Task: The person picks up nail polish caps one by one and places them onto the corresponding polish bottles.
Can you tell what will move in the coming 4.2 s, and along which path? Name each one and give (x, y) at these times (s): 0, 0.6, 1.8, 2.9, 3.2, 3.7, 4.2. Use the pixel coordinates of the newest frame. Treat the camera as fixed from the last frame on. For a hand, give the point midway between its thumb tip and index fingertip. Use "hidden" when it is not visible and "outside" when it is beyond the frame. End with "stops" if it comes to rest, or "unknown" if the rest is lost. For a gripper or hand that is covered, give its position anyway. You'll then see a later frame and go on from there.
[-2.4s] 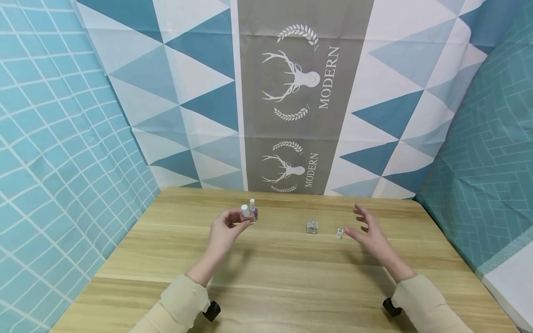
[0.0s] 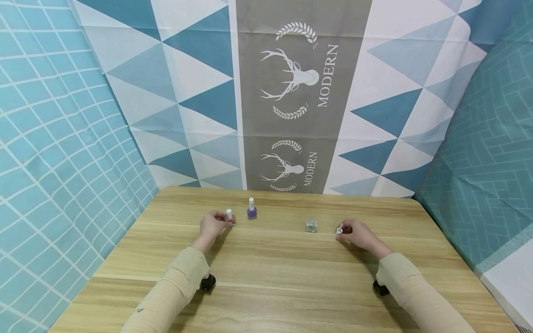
left hand: (223, 221) (218, 221) (248, 223) (288, 221) (295, 220) (302, 222) (307, 225)

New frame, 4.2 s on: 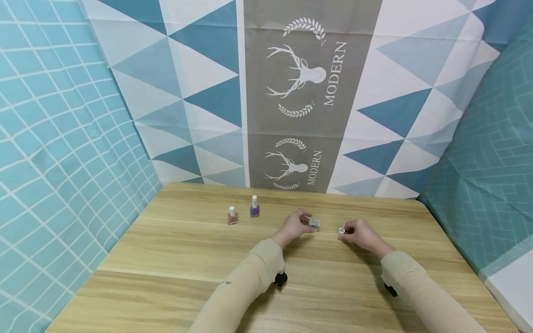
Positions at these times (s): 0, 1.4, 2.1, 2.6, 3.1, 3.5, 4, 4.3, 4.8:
silver-grey nail polish bottle: (314, 225) (311, 226) (305, 224) (299, 221) (291, 217) (289, 216) (288, 217) (289, 222) (290, 226)
white nail polish brush cap: (341, 231) (344, 227) (346, 218) (348, 209) (348, 200) (343, 196) (337, 197) (333, 203) (326, 210)
left hand: (310, 224) (306, 228) (301, 227) (295, 223) (287, 217) (285, 217) (283, 218) (284, 223) (284, 228)
right hand: (339, 239) (339, 234) (341, 226) (342, 218) (343, 208) (338, 204) (332, 207) (328, 208) (324, 216)

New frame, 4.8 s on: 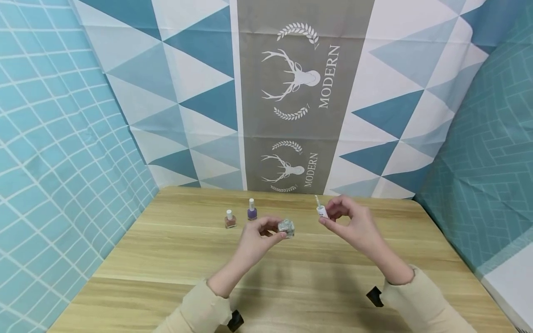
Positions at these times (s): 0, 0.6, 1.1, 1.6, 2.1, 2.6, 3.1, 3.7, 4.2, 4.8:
silver-grey nail polish bottle: (286, 228) (288, 235) (291, 237) (292, 238) (295, 240) (296, 240) (297, 242) (300, 244) (302, 245) (305, 245)
white nail polish brush cap: (321, 212) (319, 218) (317, 223) (316, 224) (316, 226) (314, 229) (310, 231) (306, 233) (305, 233) (309, 231)
left hand: (280, 230) (283, 236) (286, 238) (288, 239) (291, 240) (292, 241) (294, 243) (295, 244) (296, 244) (300, 244)
right hand: (320, 217) (316, 222) (314, 225) (312, 226) (311, 228) (310, 231) (305, 234) stops

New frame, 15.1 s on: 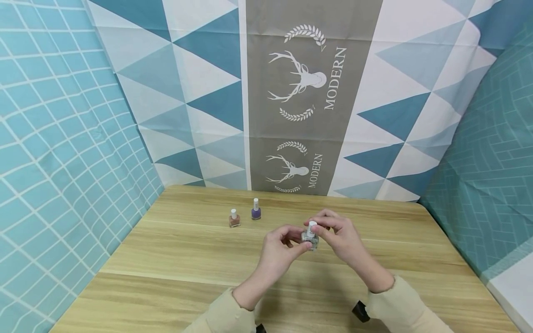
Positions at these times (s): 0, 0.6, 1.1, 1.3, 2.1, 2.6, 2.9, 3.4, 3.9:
silver-grey nail polish bottle: (310, 240) (309, 240) (303, 236) (297, 235) (273, 228) (261, 226) stops
white nail polish brush cap: (311, 228) (311, 227) (306, 225) (299, 224) (271, 221) (260, 220) stops
left hand: (305, 239) (305, 240) (299, 236) (293, 235) (268, 229) (255, 228) stops
right hand: (305, 228) (303, 228) (305, 226) (312, 222) (331, 227) (337, 233) (337, 236) stops

